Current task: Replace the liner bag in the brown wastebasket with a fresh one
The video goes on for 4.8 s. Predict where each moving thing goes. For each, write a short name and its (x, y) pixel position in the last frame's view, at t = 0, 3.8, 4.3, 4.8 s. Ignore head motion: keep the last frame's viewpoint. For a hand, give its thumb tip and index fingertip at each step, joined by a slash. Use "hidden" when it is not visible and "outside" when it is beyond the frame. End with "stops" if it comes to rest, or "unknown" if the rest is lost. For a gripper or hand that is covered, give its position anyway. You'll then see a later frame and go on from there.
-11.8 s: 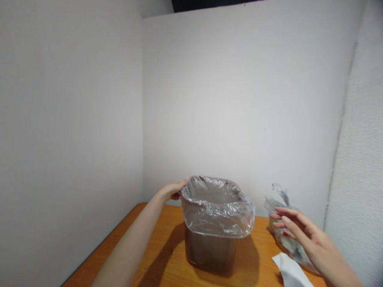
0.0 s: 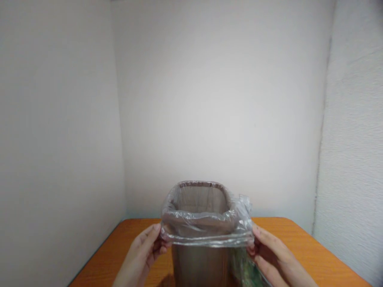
empty translucent gray liner bag: (205, 219) hidden hidden outside
left hand: (164, 226)/(167, 233) outside (101, 209)/(102, 200) (151, 208)/(143, 201)

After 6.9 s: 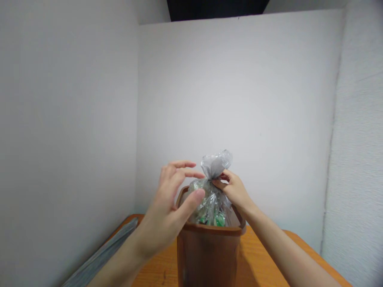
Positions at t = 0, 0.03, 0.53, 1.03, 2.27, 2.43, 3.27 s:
knotted plastic bag full of trash: (212, 201) (212, 201) (209, 203) (209, 208) (211, 213) stops
left hand: (195, 192)/(199, 184) (199, 188)/(202, 180) (199, 185)/(202, 183) (200, 188)/(199, 189) (210, 190)/(207, 192) (206, 187)/(204, 191) (213, 188)/(211, 192)
right hand: (213, 181)/(212, 178) (213, 181)/(211, 177) (218, 190)/(217, 188) (223, 188)/(222, 188) (216, 195)/(215, 195) (221, 191)/(221, 195) (219, 195)/(214, 194)

